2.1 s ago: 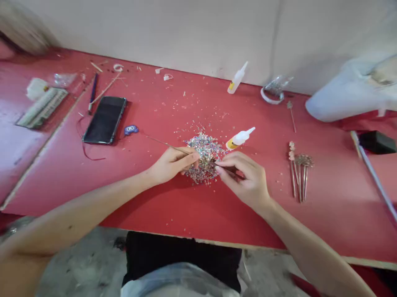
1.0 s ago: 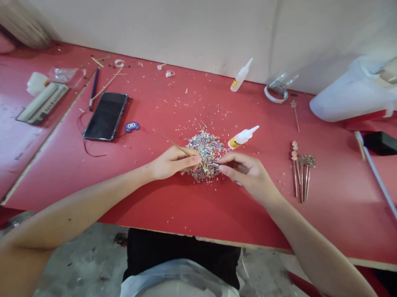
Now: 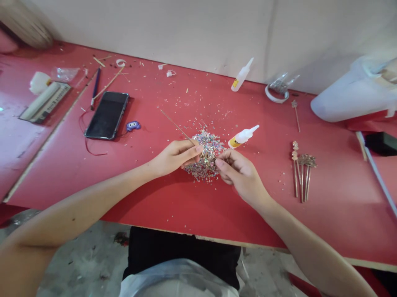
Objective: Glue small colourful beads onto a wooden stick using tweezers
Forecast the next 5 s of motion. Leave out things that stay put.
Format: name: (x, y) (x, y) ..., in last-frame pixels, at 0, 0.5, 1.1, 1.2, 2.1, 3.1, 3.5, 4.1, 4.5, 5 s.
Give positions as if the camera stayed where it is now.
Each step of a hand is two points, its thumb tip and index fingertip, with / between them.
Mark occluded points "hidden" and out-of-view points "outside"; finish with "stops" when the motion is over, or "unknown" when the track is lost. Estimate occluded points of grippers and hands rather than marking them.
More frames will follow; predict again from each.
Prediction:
gold hair stick with ornamental head: (189, 139) (189, 136) (182, 129) (182, 129) (183, 129) (190, 140) stops
metal tweezers: (227, 162) (229, 159) (223, 169) (222, 169) (221, 169) (227, 166) (226, 166) stops
left hand: (203, 148)/(195, 162) (201, 146)/(196, 158) (192, 136)/(187, 148) (192, 136)/(187, 148) (193, 138)/(186, 150) (201, 151)/(195, 163) stops
right hand: (217, 160)/(220, 165) (220, 157)/(216, 164) (214, 170)/(211, 169) (214, 170)/(211, 168) (213, 168)/(211, 168) (217, 165)/(218, 168) (215, 166)/(217, 169) stops

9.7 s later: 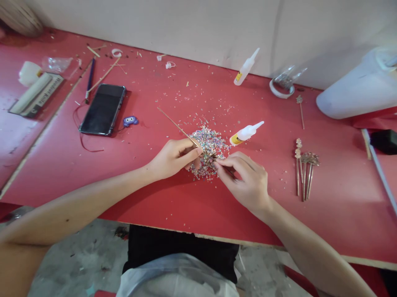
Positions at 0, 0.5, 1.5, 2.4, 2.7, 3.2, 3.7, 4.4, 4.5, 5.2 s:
gold hair stick with ornamental head: (189, 138) (189, 138) (188, 137) (189, 139) (189, 138) (191, 138) (195, 142) (195, 147) stops
left hand: (203, 149)/(198, 162) (203, 150)/(199, 162) (202, 150)/(198, 162) (203, 151)/(198, 163) (202, 150)/(198, 162) (205, 149)/(198, 161) (208, 159)/(197, 170) (206, 162)/(199, 172) stops
right hand: (219, 165)/(218, 167) (220, 164)/(218, 168) (219, 164)/(218, 168) (220, 165)/(218, 170) (220, 165)/(218, 169) (223, 160)/(222, 158) (214, 167)/(215, 175) (209, 170)/(213, 175) stops

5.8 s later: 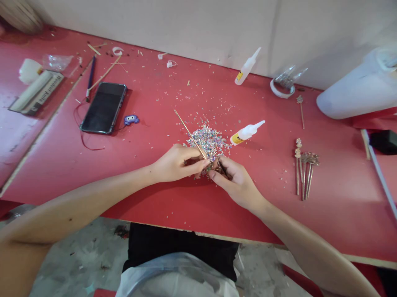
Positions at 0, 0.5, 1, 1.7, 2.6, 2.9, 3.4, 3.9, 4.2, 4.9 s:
gold hair stick with ornamental head: (197, 146) (196, 145) (197, 146) (197, 146) (195, 141) (193, 139) (190, 136) (182, 126) (180, 123) (211, 135)
metal tweezers: (223, 169) (223, 168) (223, 168) (223, 168) (228, 163) (229, 161) (231, 158) (236, 155) (230, 163) (239, 163)
left hand: (208, 163)/(200, 173) (207, 161)/(199, 172) (208, 161)/(199, 172) (208, 162)/(199, 173) (207, 155)/(201, 165) (206, 152)/(200, 162) (204, 146)/(197, 158) (192, 132)/(189, 143) (189, 127)/(187, 139) (214, 140)/(203, 154)
right hand: (209, 171)/(215, 176) (209, 170)/(213, 175) (209, 170)/(215, 175) (210, 170)/(215, 175) (215, 165)/(217, 170) (217, 162)/(219, 170) (219, 160)/(219, 169) (226, 153)/(220, 150) (219, 162)/(216, 158) (224, 165)/(218, 167)

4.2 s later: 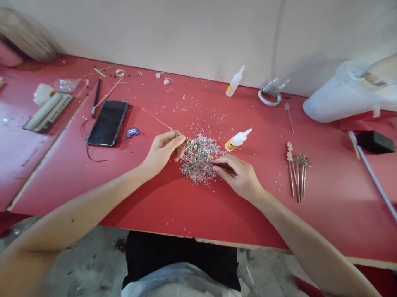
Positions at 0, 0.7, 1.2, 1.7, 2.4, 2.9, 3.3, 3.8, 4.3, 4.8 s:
gold hair stick with ornamental head: (176, 134) (205, 143) (213, 186) (213, 156) (207, 146) (201, 143) (195, 131) (192, 129) (190, 126) (190, 126)
metal tweezers: (225, 168) (233, 168) (234, 169) (255, 164) (246, 154) (239, 155) (248, 151) (232, 163) (230, 166) (230, 166)
left hand: (185, 137)/(183, 148) (207, 148)/(199, 161) (211, 195)/(189, 200) (208, 163)/(210, 148) (199, 150)/(199, 136) (192, 138)/(193, 124) (182, 128)/(181, 115) (181, 126)/(178, 114) stops
right hand: (214, 168)/(211, 164) (219, 170)/(214, 173) (224, 169)/(218, 175) (243, 157)/(240, 160) (236, 150)/(237, 157) (226, 153)/(229, 162) (243, 149)/(232, 151) (222, 160)/(225, 163) (231, 147)/(245, 138) (250, 145)/(245, 139)

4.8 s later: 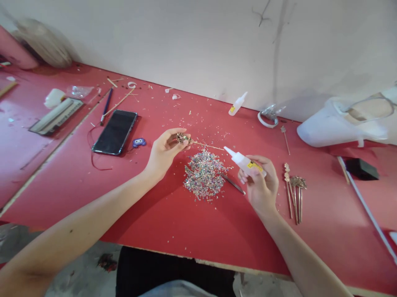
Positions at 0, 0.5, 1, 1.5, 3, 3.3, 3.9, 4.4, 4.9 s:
gold hair stick with ornamental head: (197, 143) (196, 142) (195, 143) (197, 145) (216, 177) (215, 180) stops
white glue bottle with yellow label: (246, 164) (223, 177) (220, 200) (217, 194) (252, 143) (248, 150) (240, 156) stops
left hand: (188, 142)/(185, 133) (186, 141)/(184, 132) (187, 142)/(185, 133) (188, 144)/(186, 135) (205, 169)/(208, 157) (207, 174)/(213, 160) stops
right hand: (253, 166)/(248, 159) (226, 155)/(218, 170) (213, 192)/(213, 199) (222, 184)/(212, 191) (261, 132)/(246, 138) (253, 142)/(240, 146) (240, 150)/(234, 153) stops

